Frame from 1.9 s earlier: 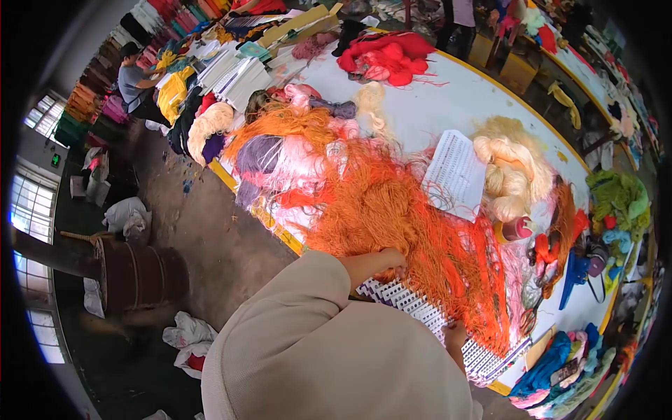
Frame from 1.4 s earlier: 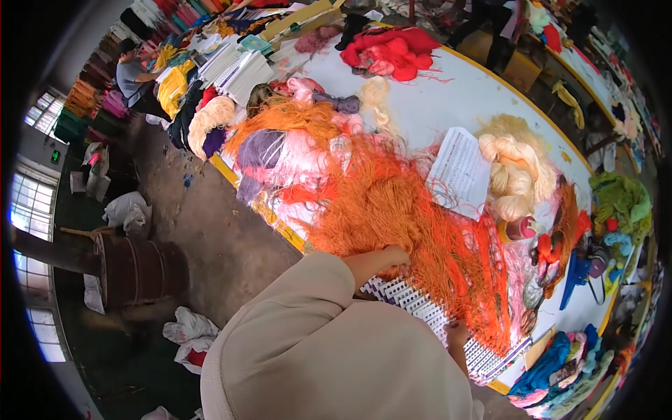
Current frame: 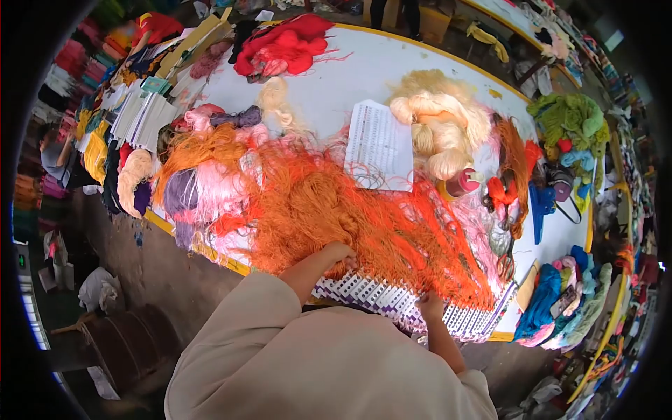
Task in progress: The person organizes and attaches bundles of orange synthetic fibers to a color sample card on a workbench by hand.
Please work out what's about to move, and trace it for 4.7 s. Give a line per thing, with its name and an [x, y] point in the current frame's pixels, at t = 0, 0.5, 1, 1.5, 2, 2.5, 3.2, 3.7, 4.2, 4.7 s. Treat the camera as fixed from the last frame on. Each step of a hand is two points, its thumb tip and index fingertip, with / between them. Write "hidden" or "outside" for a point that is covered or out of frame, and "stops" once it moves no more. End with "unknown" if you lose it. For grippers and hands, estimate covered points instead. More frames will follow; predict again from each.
right hand: [416, 304]/[424, 302] [416, 304]/[424, 302] [530, 293]/[571, 281] [495, 300]/[539, 282] [508, 334]/[554, 318] [518, 367]/[565, 354] [527, 405]/[575, 395] outside/[567, 417] outside unknown

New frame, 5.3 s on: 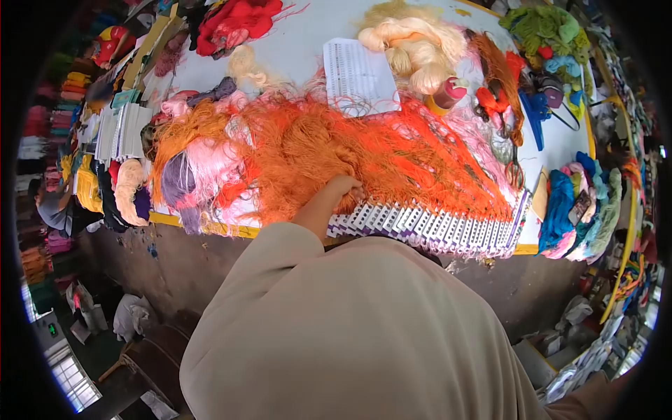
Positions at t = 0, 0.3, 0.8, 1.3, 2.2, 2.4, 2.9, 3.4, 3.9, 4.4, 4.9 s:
bundle of orange fibers: [309, 153] [309, 153] [310, 152] [309, 151] [311, 153] [313, 154] [317, 158] [322, 155] [329, 152] [451, 193] [460, 194]
left hand: [362, 181]/[362, 190] [361, 182]/[362, 190] [361, 184]/[361, 191] [362, 182]/[362, 191] [362, 182]/[362, 189] [361, 181]/[362, 189] [362, 181]/[362, 189] [363, 181]/[363, 188] [365, 176]/[364, 185] [498, 191]/[508, 193] [511, 210]/[517, 206]
right hand: [567, 365]/[619, 350] [578, 357]/[630, 344] unknown

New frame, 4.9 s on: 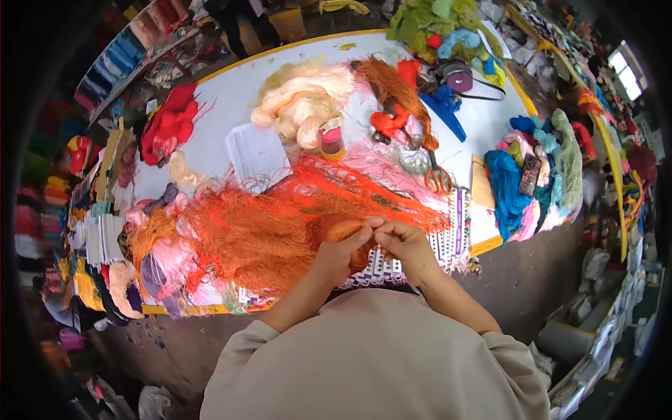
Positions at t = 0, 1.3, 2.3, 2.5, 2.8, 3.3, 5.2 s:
bundle of orange fibers: [294, 239] [272, 248] [325, 243] [309, 241] [301, 235] [322, 223] [316, 229]
left hand: [363, 232]/[378, 224] [342, 234]/[356, 226] [418, 222]/[420, 215] [394, 225]/[397, 217] [372, 214]/[380, 212] [399, 205]/[404, 200] [255, 190]/[266, 191]
right hand: [379, 236]/[376, 235] [358, 239]/[358, 242] [424, 217]/[421, 220] [404, 215]/[402, 219] [386, 216]/[385, 217] [405, 212]/[401, 215] [575, 224]/[573, 224]

